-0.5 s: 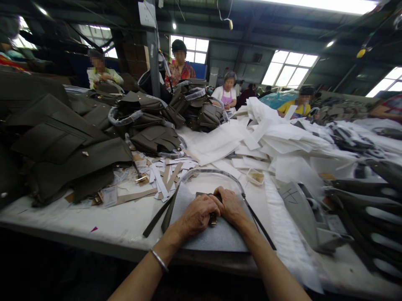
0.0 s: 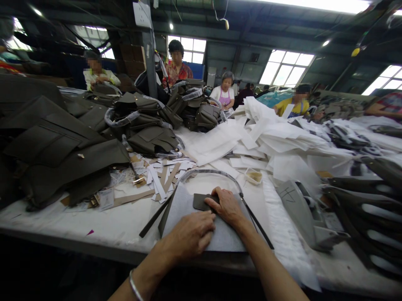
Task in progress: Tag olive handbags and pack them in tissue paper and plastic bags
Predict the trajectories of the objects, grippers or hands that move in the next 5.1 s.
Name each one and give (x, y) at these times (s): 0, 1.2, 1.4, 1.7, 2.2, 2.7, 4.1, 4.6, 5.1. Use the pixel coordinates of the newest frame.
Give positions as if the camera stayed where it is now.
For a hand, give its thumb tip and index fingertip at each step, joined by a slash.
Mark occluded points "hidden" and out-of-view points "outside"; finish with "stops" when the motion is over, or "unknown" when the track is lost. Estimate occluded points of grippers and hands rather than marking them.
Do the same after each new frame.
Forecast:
left hand: (210, 236)/(216, 233) (204, 259)/(216, 231) (210, 263)/(216, 231) (214, 262)/(216, 232) (214, 266)/(216, 234) (211, 257)/(215, 229) unknown
right hand: (207, 199)/(212, 197) (212, 220)/(208, 227) (211, 223)/(207, 227) (213, 224)/(206, 226) (212, 224)/(207, 228) (213, 221)/(211, 224) (219, 170)/(221, 168) (218, 168)/(220, 165) (245, 163)/(241, 166)

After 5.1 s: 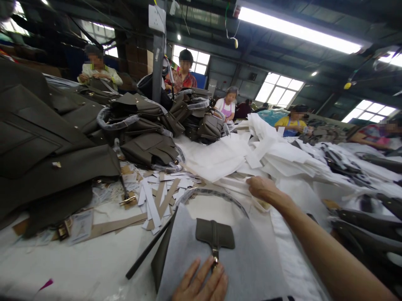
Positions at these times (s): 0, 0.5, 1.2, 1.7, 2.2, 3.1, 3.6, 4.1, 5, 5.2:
olive handbag with tissue cover: (214, 251) (215, 253) (216, 258) (221, 267) (219, 257) (215, 253) (220, 262) stops
white foam pad: (242, 186) (217, 263) (216, 268) (219, 272) (215, 268) (213, 265) (219, 269) (222, 268) (217, 271) (217, 270)
left hand: (220, 290)/(226, 280) outside/(230, 285) outside/(226, 297) outside (219, 298)/(226, 265) (209, 291)/(227, 269) (213, 294)/(236, 278) (223, 291)/(232, 286) (224, 297)/(235, 275) outside/(235, 276)
right hand: (254, 188)/(249, 189) (243, 283)/(219, 255) (228, 285)/(213, 259) outside/(213, 260) outside outside unknown

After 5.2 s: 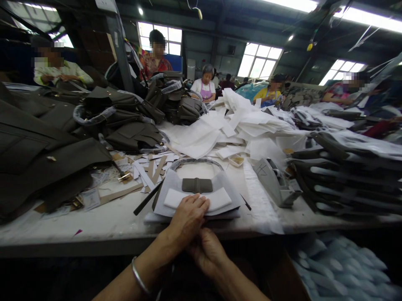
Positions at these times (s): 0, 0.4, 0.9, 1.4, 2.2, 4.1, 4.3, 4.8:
olive handbag with tissue cover: (197, 196) (196, 196) (196, 195) (196, 196) (195, 199) hidden (189, 192) (188, 195)
white foam pad: (198, 202) (196, 202) (197, 201) (196, 202) (194, 206) hidden (183, 196) (185, 200)
translucent tape strip: hidden hidden hidden hidden hidden (249, 176) (253, 196) (253, 194)
right hand: (188, 226)/(189, 225) (189, 221)/(186, 220) (198, 219)/(195, 220) (223, 222)/(222, 222) (219, 211)/(213, 209) (245, 165)/(246, 167) (249, 185)/(252, 186) (257, 177)/(255, 177)

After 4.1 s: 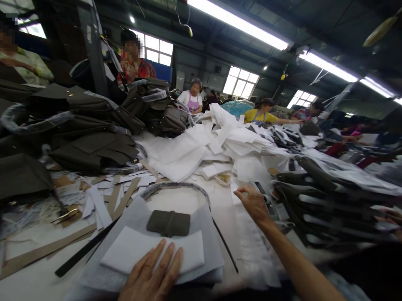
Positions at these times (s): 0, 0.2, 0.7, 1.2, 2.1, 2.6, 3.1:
olive handbag with tissue cover: hidden (163, 245) (162, 251) (159, 256) (161, 252) stops
white foam pad: hidden (153, 254) (156, 260) (152, 260) (159, 262) (160, 260) (155, 263)
translucent tape strip: (239, 205) (244, 233) (247, 239) outside (182, 260) (178, 254) (182, 243)
right hand: (235, 191)/(235, 194) (240, 217)/(242, 218) (251, 216)/(248, 213) (182, 299)/(175, 290) (217, 213)/(217, 210) (189, 207)/(186, 206) (188, 287)/(180, 273)

